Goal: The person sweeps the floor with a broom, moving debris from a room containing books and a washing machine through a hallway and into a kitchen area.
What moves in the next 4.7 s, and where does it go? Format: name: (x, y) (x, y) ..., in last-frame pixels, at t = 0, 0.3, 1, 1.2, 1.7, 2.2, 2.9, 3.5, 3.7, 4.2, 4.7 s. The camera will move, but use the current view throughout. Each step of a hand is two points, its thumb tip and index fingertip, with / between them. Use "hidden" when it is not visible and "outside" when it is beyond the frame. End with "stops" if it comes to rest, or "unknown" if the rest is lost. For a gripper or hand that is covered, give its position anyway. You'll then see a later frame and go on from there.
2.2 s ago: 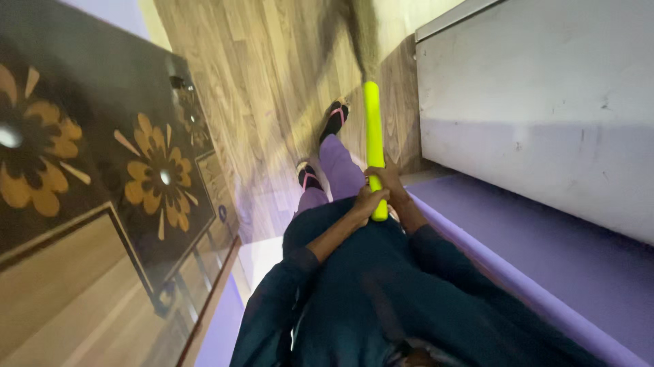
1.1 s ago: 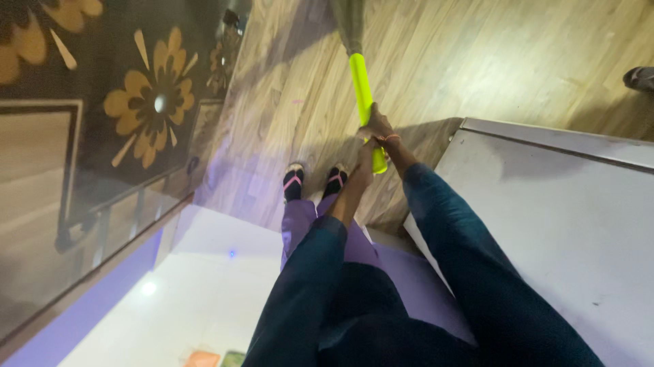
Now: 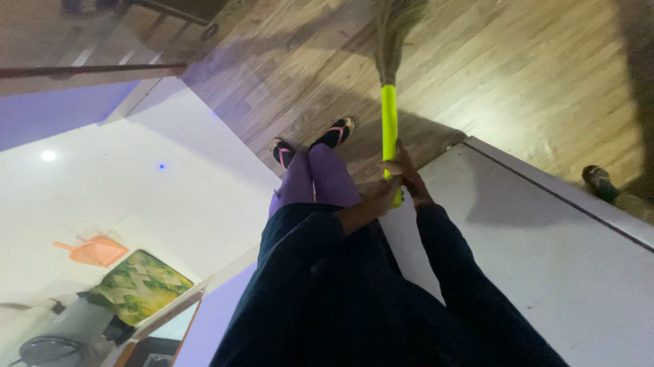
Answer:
grass broom with neon yellow-green handle: (388, 94) (310, 137) (380, 138) (359, 136) (346, 136) (246, 194) (216, 233) (173, 241) (160, 251) (182, 261) (191, 274)
left hand: (405, 174)/(406, 183) (379, 211)/(382, 215) (423, 213)/(427, 210) (403, 181)/(409, 186) (368, 189)/(374, 188) (286, 244)/(293, 239) (283, 285)/(290, 282) (217, 273)/(224, 266) (209, 280)/(215, 274) (258, 320)/(264, 312) (230, 309)/(240, 303)
right hand: (377, 161)/(389, 138) (349, 207)/(353, 181) (393, 193)/(393, 195) (376, 191)/(374, 185) (339, 167)/(343, 163) (268, 215)/(271, 211) (257, 244)/(257, 232) (211, 240)/(211, 232) (200, 247)/(197, 236) (230, 275)/(227, 262) (231, 275)/(231, 266)

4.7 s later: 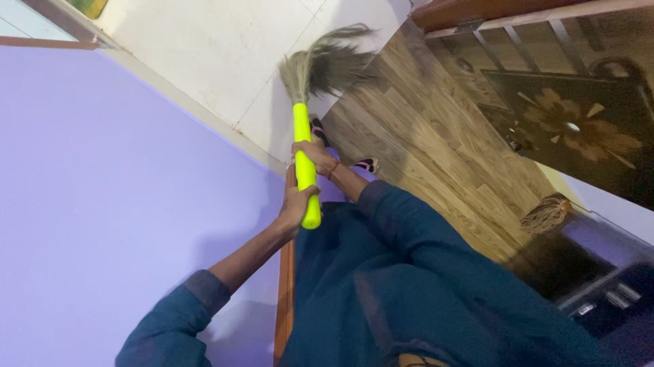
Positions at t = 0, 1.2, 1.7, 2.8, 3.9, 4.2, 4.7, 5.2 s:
grass broom with neon yellow-green handle: (300, 108) (352, 74) (339, 52) outside outside outside (265, 43) outside
left hand: (320, 189)/(321, 194) (374, 155)/(374, 162) (367, 172)/(355, 168) (483, 26)/(454, 41) outside/(485, 2) outside (377, 19)/(379, 24) outside
right hand: (292, 148)/(297, 142) (348, 115)/(352, 110) (337, 115)/(341, 94) outside (407, 8)/outside outside (322, 49)/(296, 34) outside

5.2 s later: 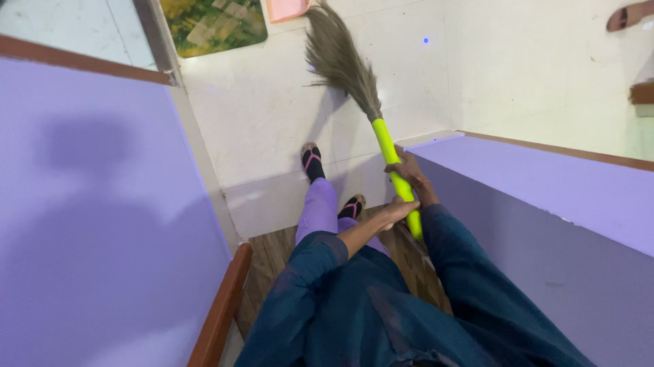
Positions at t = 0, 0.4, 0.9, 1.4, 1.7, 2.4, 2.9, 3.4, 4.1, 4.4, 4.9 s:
grass broom with neon yellow-green handle: (379, 124) (376, 175) (413, 93) (355, 95) (389, 54) outside outside outside outside outside (461, 44)
left hand: (419, 204)/(417, 209) (436, 282)/(434, 285) (427, 179)/(426, 185) (400, 182)/(396, 184) (437, 125)/(433, 133) (437, 34)/(435, 42) outside/(451, 6) (410, 9)/(395, 20) outside outside (405, 22)/(396, 30)
right hand: (387, 172)/(392, 148) (391, 231)/(397, 195) (406, 140)/(422, 120) (364, 142)/(371, 119) (401, 94)/(406, 81) outside outside outside/(433, 10) outside outside (414, 22)/(415, 43)

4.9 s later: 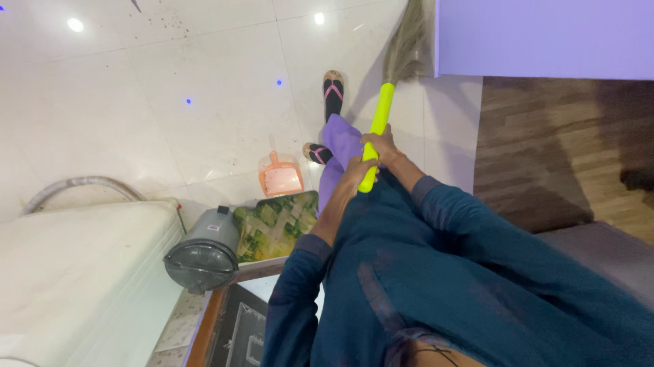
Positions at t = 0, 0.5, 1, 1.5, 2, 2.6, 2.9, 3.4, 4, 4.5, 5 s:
grass broom with neon yellow-green handle: (386, 91) (290, 44) outside outside outside outside outside outside outside outside outside
left hand: (376, 167)/(376, 168) (352, 132)/(347, 129) (435, 95)/(422, 89) (367, 17)/(368, 25) outside/(383, 11) outside outside outside outside outside outside
right hand: (361, 139)/(374, 129) (319, 116)/(323, 85) (410, 53)/(431, 20) outside outside outside outside outside outside outside outside

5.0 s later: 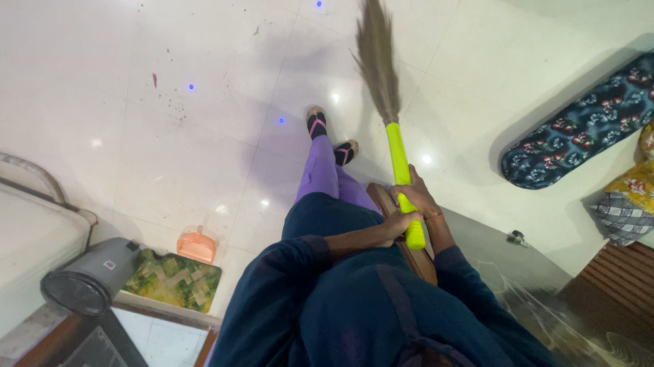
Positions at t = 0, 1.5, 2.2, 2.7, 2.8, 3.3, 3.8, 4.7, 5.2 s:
grass broom with neon yellow-green handle: (392, 126) (213, 79) outside outside outside outside outside (140, 8) outside
left hand: (421, 218)/(419, 222) (264, 142)/(275, 149) (214, 45)/(224, 56) outside outside outside outside outside outside
right hand: (394, 190)/(401, 166) (233, 131)/(238, 115) (175, 47)/(160, 13) outside outside outside outside outside outside

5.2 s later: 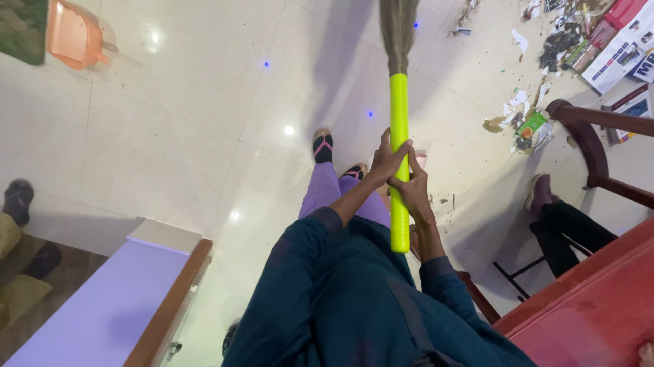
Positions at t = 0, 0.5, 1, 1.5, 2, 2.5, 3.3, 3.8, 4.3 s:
grass broom with neon yellow-green handle: (399, 92) (284, 119) (416, 10) outside outside outside outside outside outside
left hand: (412, 145)/(389, 127) (320, 142)/(299, 147) (429, 63)/(404, 45) (440, 22)/(414, 18) outside outside outside outside outside
right hand: (390, 178)/(410, 144) (332, 177)/(325, 144) (419, 83)/(429, 59) (428, 53)/(442, 13) outside outside outside outside outside

